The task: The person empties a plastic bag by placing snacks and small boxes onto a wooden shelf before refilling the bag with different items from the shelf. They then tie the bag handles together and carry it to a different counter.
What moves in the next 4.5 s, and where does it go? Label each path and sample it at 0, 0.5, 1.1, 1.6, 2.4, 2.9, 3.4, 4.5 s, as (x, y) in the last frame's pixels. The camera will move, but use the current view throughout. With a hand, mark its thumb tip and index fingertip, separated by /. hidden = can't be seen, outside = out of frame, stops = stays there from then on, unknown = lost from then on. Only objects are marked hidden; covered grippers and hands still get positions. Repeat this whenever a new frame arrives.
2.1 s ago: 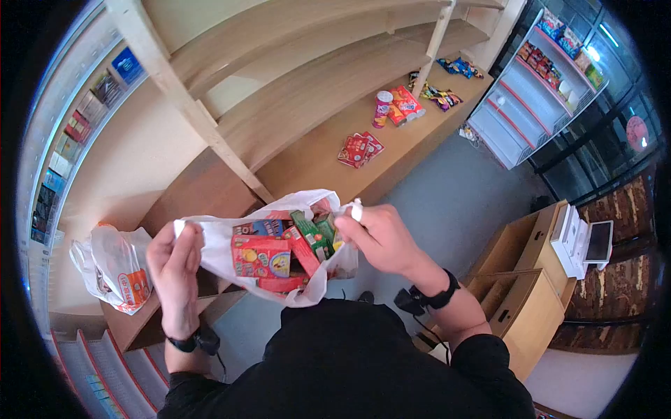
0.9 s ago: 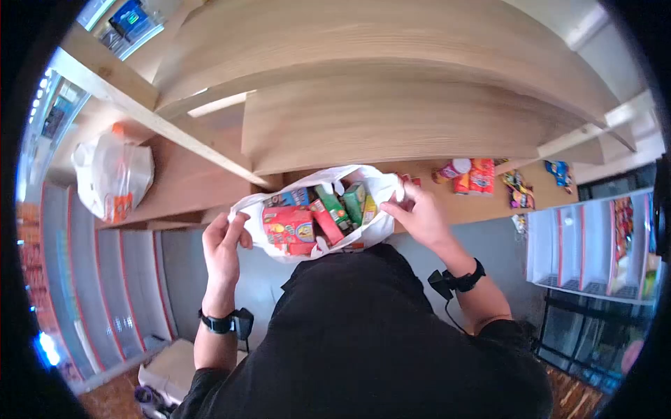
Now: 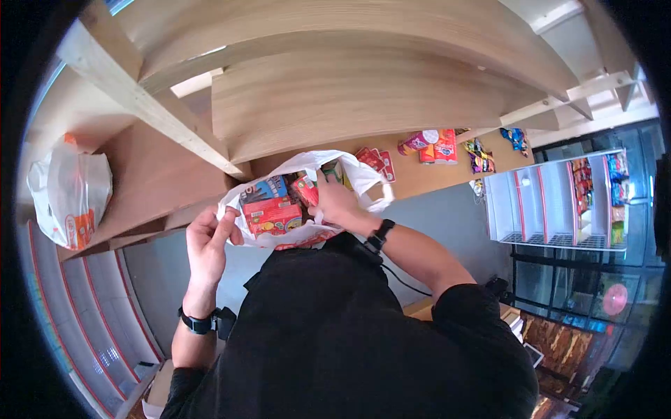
white plastic bag with orange print: (302, 201) (319, 191) (329, 183) (321, 186) (279, 216) (303, 203) (319, 192) (313, 194)
red and green snack boxes: (310, 190) (435, 173) (404, 161) stops
pair of red snack boxes: (273, 216) (289, 204) (305, 192) (296, 198) (266, 221) (274, 218) (427, 170) (374, 172)
blue biscuit boxes: (264, 191) (300, 177) (317, 164) (309, 167) (238, 207) (269, 195) (300, 190) (282, 185)
green and yellow snack boxes: (334, 174) (359, 179) (355, 166) (358, 171) (316, 187) (340, 180) (354, 186) (345, 175)
dark brown snack boxes: hidden (330, 178) (338, 170) (337, 172) (323, 179) (313, 184) (333, 191) (317, 183)
left hand: (230, 212)/(237, 215) (233, 192)/(239, 199) (251, 197)/(255, 202) (245, 199)/(249, 205) (235, 231)/(241, 233) (229, 220)/(236, 222) (224, 201)/(230, 205) (224, 213)/(227, 208)
right hand: (315, 212)/(322, 170) (443, 202)/(451, 147) (395, 180)/(411, 153) (399, 174)/(415, 154) (274, 221)/(277, 187) (292, 229)/(282, 195) (432, 189)/(433, 158) (398, 144)/(401, 134)

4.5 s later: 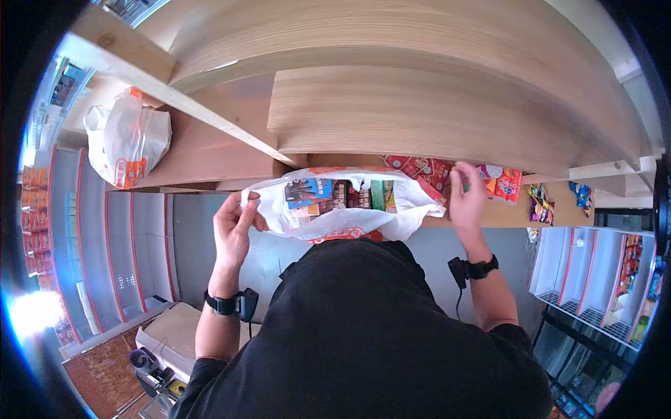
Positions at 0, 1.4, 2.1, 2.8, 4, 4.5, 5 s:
white plastic bag with orange print: (344, 205) (334, 208) (338, 207) (304, 215) (308, 216) (326, 217) (345, 210)
blue biscuit boxes: (308, 192) (447, 206) (425, 167) stops
green and yellow snack boxes: (382, 195) hidden hidden hidden (383, 200) (384, 196) (437, 241)
dark brown snack boxes: (351, 196) (331, 204) (343, 195) (295, 204) (292, 206) (310, 205) (347, 210)
white and yellow snack boxes: (304, 213) (300, 206) (313, 198) (270, 203) (263, 206) (275, 206) (308, 207)
left hand: (253, 201)/(258, 197) (250, 192)/(257, 195) (263, 208)/(262, 193) (260, 211)/(262, 188) (261, 205)/(263, 182) (270, 211)/(271, 187) (271, 201)/(271, 181)
right hand: (450, 174)/(456, 165) (459, 217)/(456, 211) (431, 162)/(443, 170) (344, 212)/(349, 208) (385, 205)/(401, 197) (373, 199)/(390, 180) (439, 273)/(458, 219)

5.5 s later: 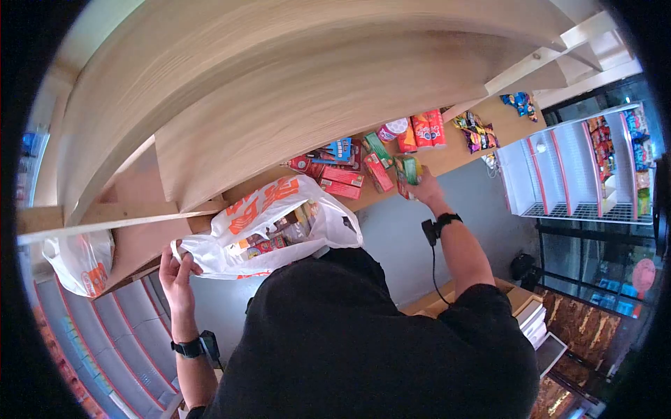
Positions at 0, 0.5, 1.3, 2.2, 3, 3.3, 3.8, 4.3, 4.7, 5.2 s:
white plastic bag with orange print: (275, 227) (273, 227) (214, 265) (204, 267) (215, 264) (236, 256) (221, 254) (229, 248) (234, 242) (279, 226)
green and yellow snack boxes: (408, 174) (401, 160) (404, 165) stops
dark brown snack boxes: (281, 225) (286, 226) (214, 249) (256, 223) (244, 236) (235, 237) (231, 240) (256, 245) (292, 250) (450, 186)
gold snack boxes: (307, 215) hidden hidden hidden hidden hidden (231, 252) (259, 243) hidden hidden
white and yellow snack boxes: hidden hidden (184, 265) (177, 271) hidden hidden hidden (196, 264) (212, 256) (238, 243)
green and red biscuit boxes: hidden hidden (210, 281) (200, 286) (207, 290) (207, 287) (207, 283) (235, 268) (256, 257) (279, 245)
left hand: (188, 257)/(182, 241) (190, 259)/(185, 245) (184, 287)/(173, 259) (182, 285)/(172, 257) (186, 288)/(175, 260) (189, 281)/(179, 252) (183, 282)/(175, 253) (185, 275)/(174, 246) (183, 259)/(173, 234) (187, 238)/(180, 219)
right hand: (405, 187)/(421, 168) (395, 174)/(416, 155) (265, 220)/(269, 207) (255, 220)/(265, 204) (229, 242)/(237, 226) (241, 238)/(248, 214) (212, 242)/(224, 221) (238, 237)/(249, 225) (297, 269)/(276, 206) (455, 175)/(459, 177)

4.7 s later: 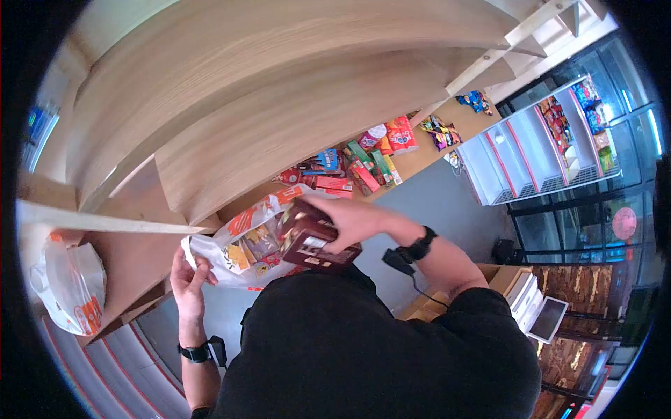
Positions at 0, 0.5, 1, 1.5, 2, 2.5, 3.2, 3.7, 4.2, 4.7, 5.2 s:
white plastic bag with orange print: (257, 241) (292, 226) (296, 221) (278, 228) (247, 249) (245, 255) (251, 257) (252, 258) (254, 257) (256, 258) (270, 247)
dark brown snack boxes: (318, 237) (428, 179) (404, 158) stops
gold snack boxes: hidden hidden hidden (303, 223) (275, 225) (279, 223) (301, 222) hidden hidden hidden (304, 250)
white and yellow snack boxes: (235, 258) (257, 245) (249, 245) (240, 244) (208, 261) (204, 269) (209, 271) (210, 273) (212, 271) (214, 272) (232, 262)
green and red biscuit boxes: (278, 255) (295, 244) (301, 240) (276, 248) (242, 271) (234, 280) (242, 280) (244, 281) (247, 280) (250, 280) (262, 269)
left hand: (204, 265)/(191, 240) (207, 242)/(195, 225) (219, 235)/(202, 218) (207, 252)/(190, 234) (213, 282)/(192, 252) (213, 288)/(194, 254) (208, 284)/(189, 253) (208, 284)/(190, 254) (209, 284)/(191, 253) (211, 284)/(194, 254) (209, 272)/(193, 246)
right hand: (328, 250)/(301, 196) (430, 169)/(434, 171) (396, 149)/(407, 163) (414, 137)/(413, 138) (256, 246)/(264, 234) (259, 240)/(272, 226) (293, 224)/(295, 218) (296, 231)/(301, 223) (292, 233)/(293, 232) (282, 244)/(288, 232) (323, 270)/(308, 234)

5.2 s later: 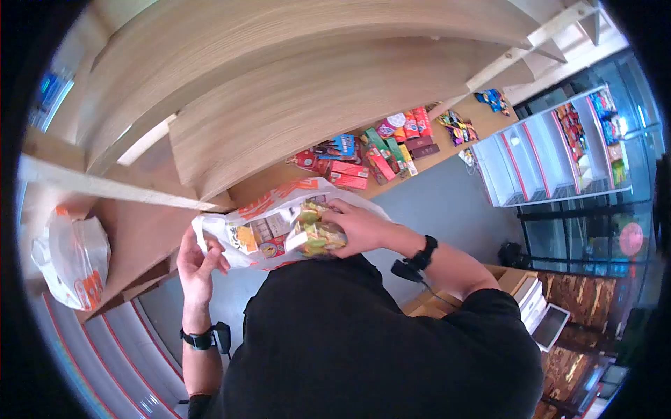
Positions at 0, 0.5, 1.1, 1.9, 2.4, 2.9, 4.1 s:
white plastic bag with orange print: (283, 225) (307, 216) (298, 217) (313, 216) (273, 243) (254, 239) (284, 234)
gold snack boxes: (317, 231) (463, 163) (446, 129) (443, 134) stops
white and yellow snack boxes: (242, 239) (277, 230) hidden hidden (222, 260) (240, 236) (407, 206)
green and red biscuit boxes: (273, 247) (304, 233) (304, 238) (282, 252) (261, 266) hidden hidden
left hand: (217, 247)/(203, 220) (220, 228)/(207, 205) (217, 222)/(198, 204) (227, 221)/(215, 204) (230, 281)/(212, 237) (226, 287)/(205, 241) (206, 260)/(192, 229)
right hand: (335, 253)/(321, 216) (454, 172)/(469, 164) (437, 143)/(450, 131) (449, 136)/(459, 130) (298, 235)/(296, 230) (240, 239)/(253, 232) (401, 211)/(415, 203)

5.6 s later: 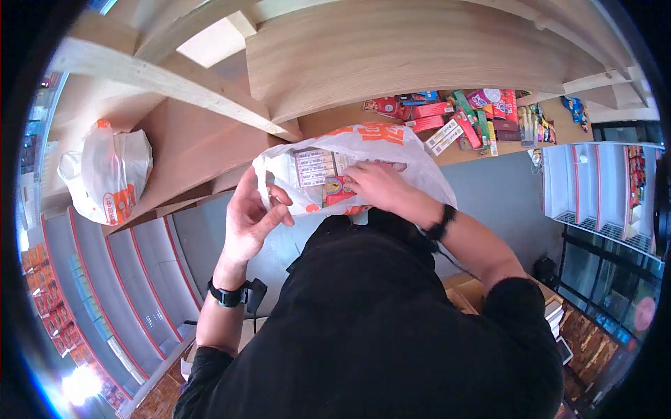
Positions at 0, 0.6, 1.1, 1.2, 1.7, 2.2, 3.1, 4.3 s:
white plastic bag with orange print: (351, 171) (337, 185) (343, 184) (342, 183) (350, 185) (374, 175) (394, 158) (336, 180)
green and red biscuit boxes: (339, 190) (322, 200) (325, 196) (328, 192) (345, 205) (527, 178) (515, 105) (507, 111)
left hand: (285, 208)/(266, 159) (290, 229)/(266, 174) (293, 225)/(272, 171) (286, 224)/(263, 170) (277, 210)/(263, 161) (284, 178)/(271, 137) (314, 165)/(288, 142) (282, 206)/(260, 156)
right hand: (348, 190)/(348, 174) (341, 200)/(331, 179) (336, 200)/(318, 185) (331, 198)/(316, 183) (358, 205)/(360, 159) (517, 168)/(534, 173) (502, 94)/(516, 99) (366, 166)/(379, 157)

